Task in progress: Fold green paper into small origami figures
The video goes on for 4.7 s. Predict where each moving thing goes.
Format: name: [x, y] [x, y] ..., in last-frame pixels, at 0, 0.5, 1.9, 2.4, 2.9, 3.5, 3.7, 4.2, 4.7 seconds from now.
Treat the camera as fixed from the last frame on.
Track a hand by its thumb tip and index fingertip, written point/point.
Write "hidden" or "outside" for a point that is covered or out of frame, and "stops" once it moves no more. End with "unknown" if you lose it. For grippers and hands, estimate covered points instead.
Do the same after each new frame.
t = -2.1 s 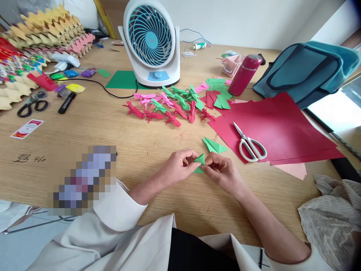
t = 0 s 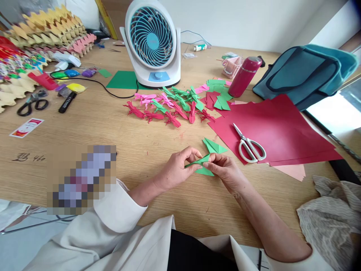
left hand: [201, 166]/[200, 160] [202, 167]/[199, 162] [198, 162]/[194, 165] [199, 162]/[195, 167] [196, 155]/[193, 161] [193, 152]/[189, 156] [193, 152]/[187, 156] [186, 143]/[187, 149] [192, 154]/[187, 155]
right hand: [203, 163]/[210, 166] [202, 165]/[209, 166] [199, 166]/[205, 171] [198, 167]/[204, 173] [205, 160]/[211, 166] [208, 156]/[215, 163] [207, 157]/[212, 163] [204, 157]/[209, 160] [205, 159]/[206, 155]

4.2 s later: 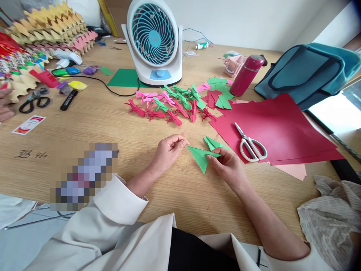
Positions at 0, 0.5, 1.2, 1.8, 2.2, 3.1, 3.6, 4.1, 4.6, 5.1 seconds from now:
green folded paper triangle: [201, 158] [199, 160] [194, 163] [193, 164] [199, 165] stops
left hand: [188, 141]/[188, 147] [194, 152]/[189, 153] [191, 157]/[192, 147] [190, 148]/[191, 154] [192, 168]/[201, 166] [194, 175]/[201, 165] [195, 176]/[201, 164] [196, 178]/[201, 164] [198, 183]/[204, 166] [199, 187]/[203, 165]
right hand: [206, 156]/[210, 159] [206, 157]/[208, 154] [206, 163]/[200, 159] [204, 166]/[201, 168] [219, 152]/[216, 154] [204, 167]/[202, 167] [206, 165]/[203, 164] [207, 165]/[204, 165] [209, 163]/[207, 163] [210, 162]/[208, 161]

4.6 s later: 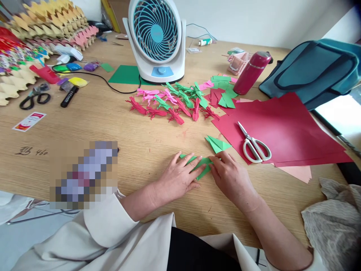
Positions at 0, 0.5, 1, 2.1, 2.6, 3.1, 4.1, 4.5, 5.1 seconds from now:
left hand: [199, 183]/[206, 166] [201, 188]/[205, 166] [201, 187]/[208, 166] [202, 185]/[208, 168] [200, 182]/[205, 166] [198, 176]/[200, 164] stops
right hand: [211, 164]/[209, 163] [212, 162]/[210, 161] [212, 162]/[212, 160] [211, 161]/[215, 164] [209, 163]/[209, 160] [208, 162]/[208, 161] [207, 158]/[210, 162] [214, 156]/[211, 159] [218, 150]/[214, 153]

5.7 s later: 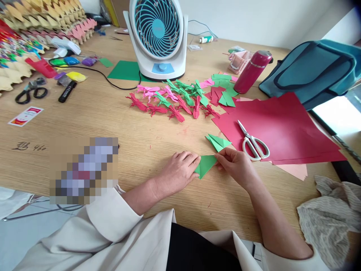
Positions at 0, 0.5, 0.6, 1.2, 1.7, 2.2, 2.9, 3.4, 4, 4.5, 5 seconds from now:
left hand: [197, 176]/[200, 160] [197, 176]/[200, 160] [197, 176]/[200, 160] [197, 176]/[200, 158] [197, 174]/[201, 158] [197, 172]/[201, 158] [195, 169]/[199, 160] [194, 168]/[199, 160] [194, 167]/[199, 158] [191, 164]/[197, 159] [191, 163]/[197, 159]
right hand: [215, 155]/[217, 162] [212, 156]/[215, 161] [209, 158]/[214, 162] [206, 161]/[217, 168] [206, 160]/[215, 167] [206, 160]/[216, 167] [207, 159]/[210, 162] [209, 158]/[206, 154] [209, 160]/[204, 156] [208, 160]/[203, 157] [209, 165]/[199, 161]

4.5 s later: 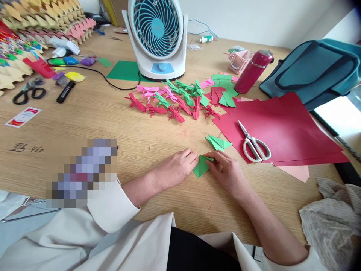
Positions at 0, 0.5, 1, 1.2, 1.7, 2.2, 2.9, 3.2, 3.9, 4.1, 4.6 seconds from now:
right hand: [208, 162]/[203, 159] [210, 167]/[199, 163] [210, 169]/[199, 166] [210, 170]/[200, 167] [211, 171]/[201, 168] [212, 173]/[204, 173] [212, 178]/[204, 178] stops

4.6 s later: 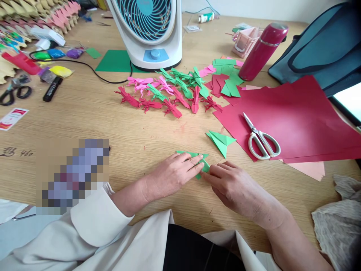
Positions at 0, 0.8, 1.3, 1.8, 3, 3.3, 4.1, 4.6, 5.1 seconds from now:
right hand: [213, 180]/[204, 180] [213, 180]/[204, 180] [213, 180]/[205, 181] [214, 179]/[206, 181] [215, 168]/[209, 168] [215, 168]/[206, 165] [214, 167]/[203, 161] [220, 171]/[208, 168] [227, 175]/[217, 179]

